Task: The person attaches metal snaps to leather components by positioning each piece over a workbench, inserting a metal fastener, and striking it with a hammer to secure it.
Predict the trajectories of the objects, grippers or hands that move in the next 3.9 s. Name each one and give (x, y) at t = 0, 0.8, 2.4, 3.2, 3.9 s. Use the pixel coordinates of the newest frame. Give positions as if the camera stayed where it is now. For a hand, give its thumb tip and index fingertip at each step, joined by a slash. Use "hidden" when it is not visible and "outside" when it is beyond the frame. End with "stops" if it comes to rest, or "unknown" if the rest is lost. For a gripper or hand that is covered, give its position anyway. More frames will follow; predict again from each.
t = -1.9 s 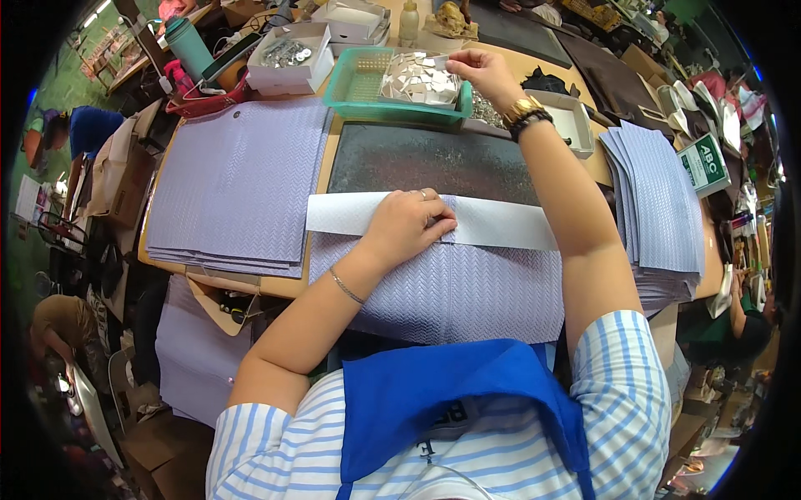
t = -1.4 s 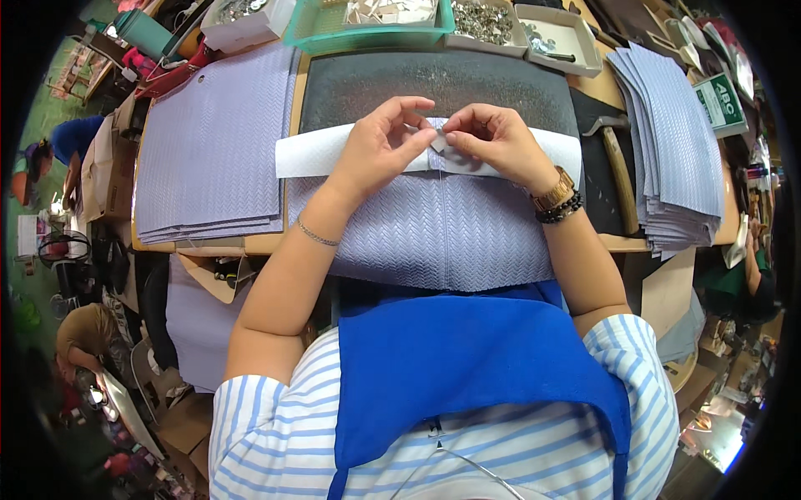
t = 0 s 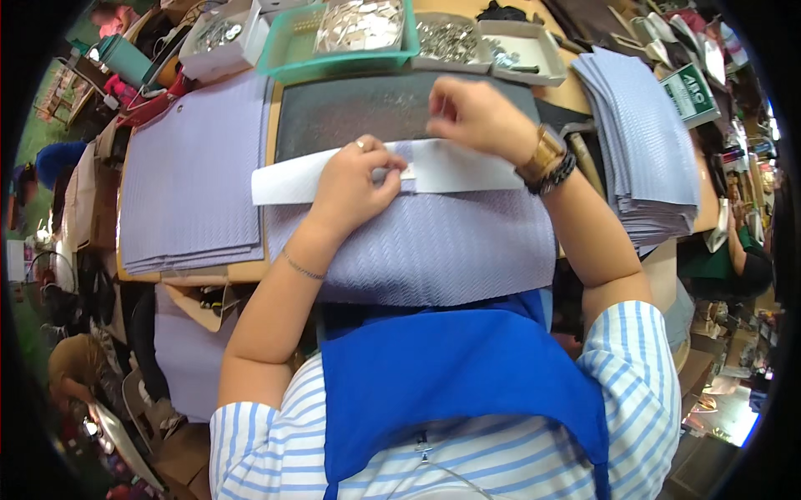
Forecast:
lavender woven leather panel: (411, 225) (395, 220) (365, 246) (362, 239) (351, 243)
wooden-handled hammer: (584, 160) (584, 160) (584, 160) (495, 188) (465, 190)
small metal washer: hidden (519, 48) (410, 172) (413, 170) hidden
right hand: (437, 117)/(442, 104) (516, 50)/(515, 43) (484, 139)/(478, 128) (510, 226)/(515, 172) (490, 220)/(481, 162)

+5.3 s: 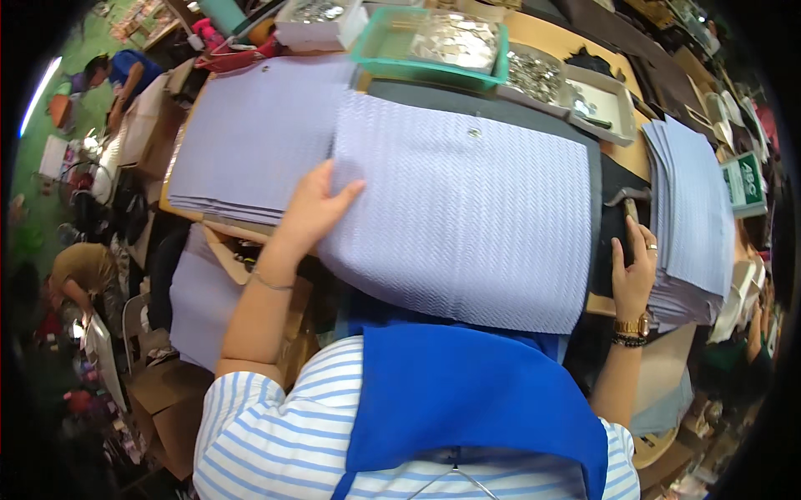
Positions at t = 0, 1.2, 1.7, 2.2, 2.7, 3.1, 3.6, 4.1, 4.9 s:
lavender woven leather panel: (457, 212) (269, 141) (271, 127) stops
lavender woven leather panel: (695, 206) (699, 208) (690, 213) (498, 220) (474, 217) (462, 207) (470, 211) stops
wooden-handled hammer: (632, 219) (635, 238) stops
metal snap fastener: hidden hidden hidden hidden hidden hidden (520, 81) (497, 95) (476, 135)
left hand: (363, 182)/(357, 164) (246, 117)/(215, 123) (256, 98)/(219, 106) (406, 179)/(381, 151) (368, 188)/(353, 161) (368, 192)/(347, 165) (366, 192)/(347, 164) (423, 139)/(422, 115) (472, 139)/(474, 127)
right hand: (621, 240)/(632, 216) (689, 230)/(696, 221) (671, 218)/(668, 219) outside/(341, 469) outside (474, 204)/(442, 153) (522, 82)/(525, 76) (500, 99)/(505, 89) (480, 142)/(478, 121)

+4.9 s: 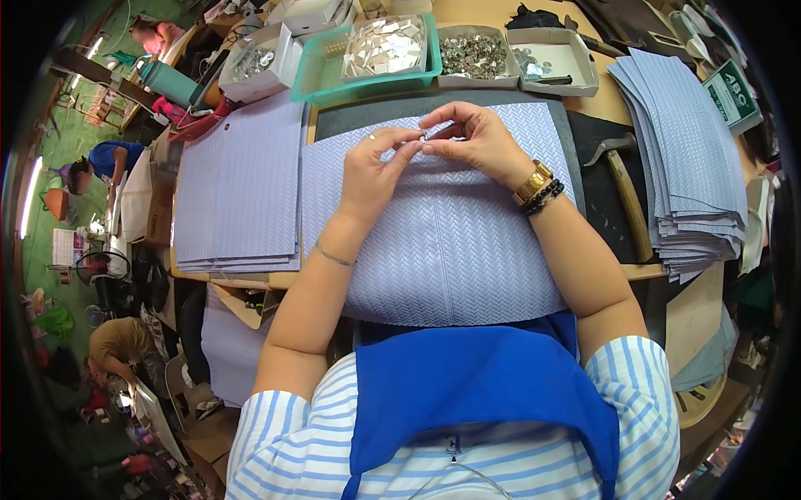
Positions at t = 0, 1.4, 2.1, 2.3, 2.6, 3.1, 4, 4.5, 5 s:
lavender woven leather panel: (441, 220) (437, 216) (435, 217) (437, 221) (441, 254) (446, 248) (442, 263) (447, 251) (448, 250)
small white square pad: hidden hidden hidden hidden hidden (390, 33) (419, 123) (438, 189) (441, 184)
left hand: (419, 144)/(419, 131) (413, 123)/(411, 108) (418, 134)/(413, 113) (416, 149)/(421, 130) (427, 214)/(435, 197) (446, 202)/(439, 200) (435, 195)/(440, 171) (434, 195)/(438, 179) (437, 196)/(438, 184)
right hand: (427, 146)/(422, 124) (432, 138)/(429, 131) (432, 136)/(430, 126) (440, 146)/(439, 137) (455, 216)/(454, 208) (389, 37)/(390, 33) (455, 202)/(447, 197) (448, 201)/(449, 186) (449, 194)/(454, 181)

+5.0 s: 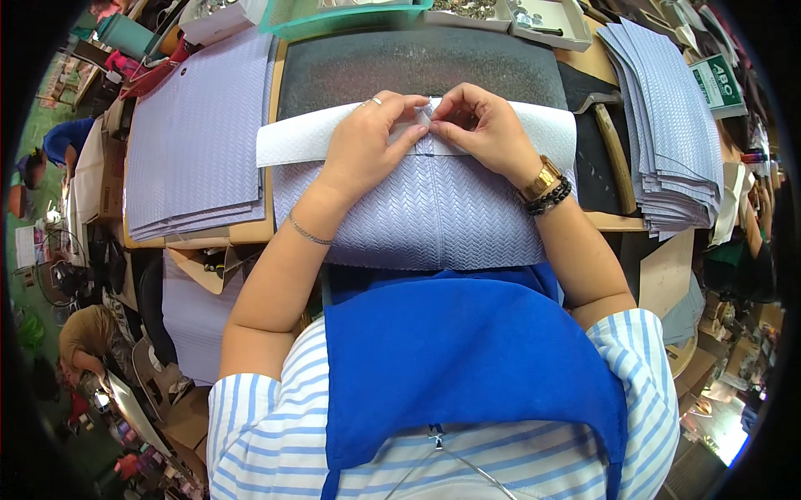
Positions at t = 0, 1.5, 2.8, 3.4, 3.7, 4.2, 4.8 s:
wooden-handled hammer: (613, 150) (613, 150) (613, 150) (613, 150) (613, 150) (613, 150) (608, 130)
small white square pad: (424, 116) hidden (428, 140) (430, 139) (425, 132) (426, 127) (430, 136)
small metal washer: hidden hidden hidden (543, 9) (467, 56) (431, 119) (431, 133)
left hand: (421, 129)/(421, 117) (414, 126)/(413, 101) (427, 133)/(422, 130) (427, 130)/(424, 127) (412, 134)/(419, 121) (414, 128)/(415, 108) (422, 136)/(422, 129)
right hand: (433, 128)/(439, 114) (432, 120)/(438, 105) (526, 21)/(527, 17) (541, 9)/(540, 4) (472, 60)/(463, 50) (435, 128)/(429, 115) (591, 124)/(602, 102)

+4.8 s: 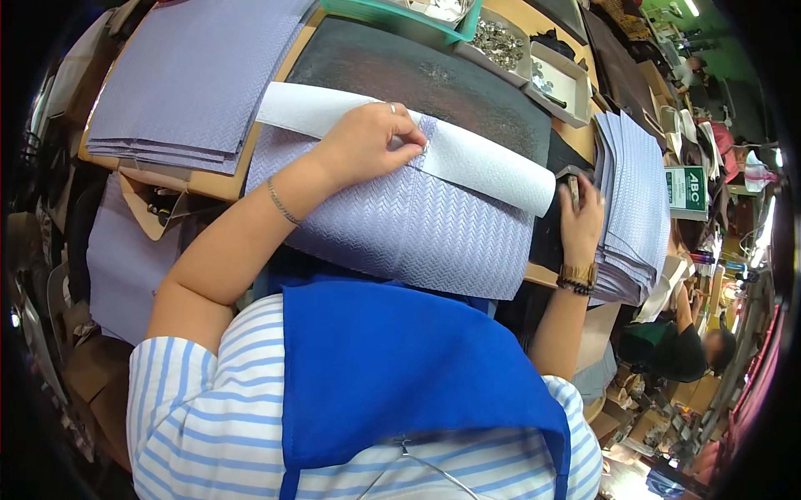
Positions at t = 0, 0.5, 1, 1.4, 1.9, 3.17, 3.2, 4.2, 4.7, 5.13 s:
lavender woven leather panel: (403, 200) (397, 201) (399, 199) (397, 200) (400, 204) (179, 83) (197, 79) (195, 63) stops
lavender woven leather panel: (638, 194) (638, 194) (638, 194) (638, 194) (638, 194) (638, 194) (638, 194) (525, 189) (443, 180) (438, 180)
wooden-handled hammer: (573, 200) (546, 195) (493, 182) (481, 178) (478, 154) (570, 203) stops
left hand: (416, 149)/(417, 144) (413, 148)/(411, 142) (413, 148)/(412, 141) (417, 157)/(423, 127) (422, 169)/(424, 74) (142, 66)/(110, 64) (155, 70)/(125, 67) outside/(417, 487) (222, 81)/(204, 62) (363, 147)/(335, 96)
right hand: (561, 190)/(577, 175) (527, 223)/(545, 190) (482, 222)/(500, 171) (492, 218)/(496, 162) (501, 201)/(480, 142) (500, 207)/(509, 184) (504, 207)/(514, 185) (524, 216)/(515, 184) (541, 100)/(546, 83) (483, 60)/(489, 53)

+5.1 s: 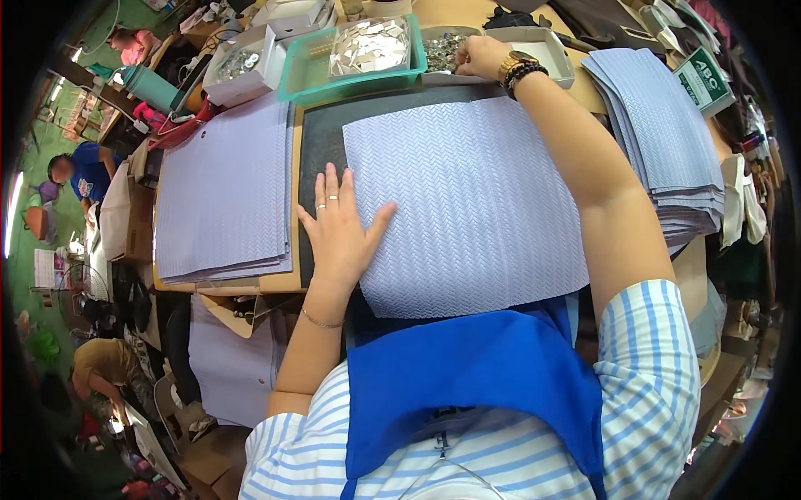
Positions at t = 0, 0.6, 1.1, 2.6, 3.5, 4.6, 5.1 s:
lavender woven leather panel: (466, 206) (439, 208) (439, 208) (434, 208) (433, 209) (445, 235) (448, 236)
metal snap fastener: hidden (438, 90) (429, 120) (424, 124) (425, 122) hidden hidden
left hand: (388, 207)/(347, 175) (315, 197)/(294, 166) (422, 125)/(423, 116) (414, 119)/(411, 104) (413, 132)/(413, 111) (443, 180)/(439, 178) (448, 179)/(443, 176)
right hand: (457, 74)/(459, 64) (441, 92)/(448, 89) (432, 134)/(436, 124) (431, 132)/(431, 121) (437, 133)/(432, 119) (398, 36)/(404, 31) (401, 26)/(407, 23)

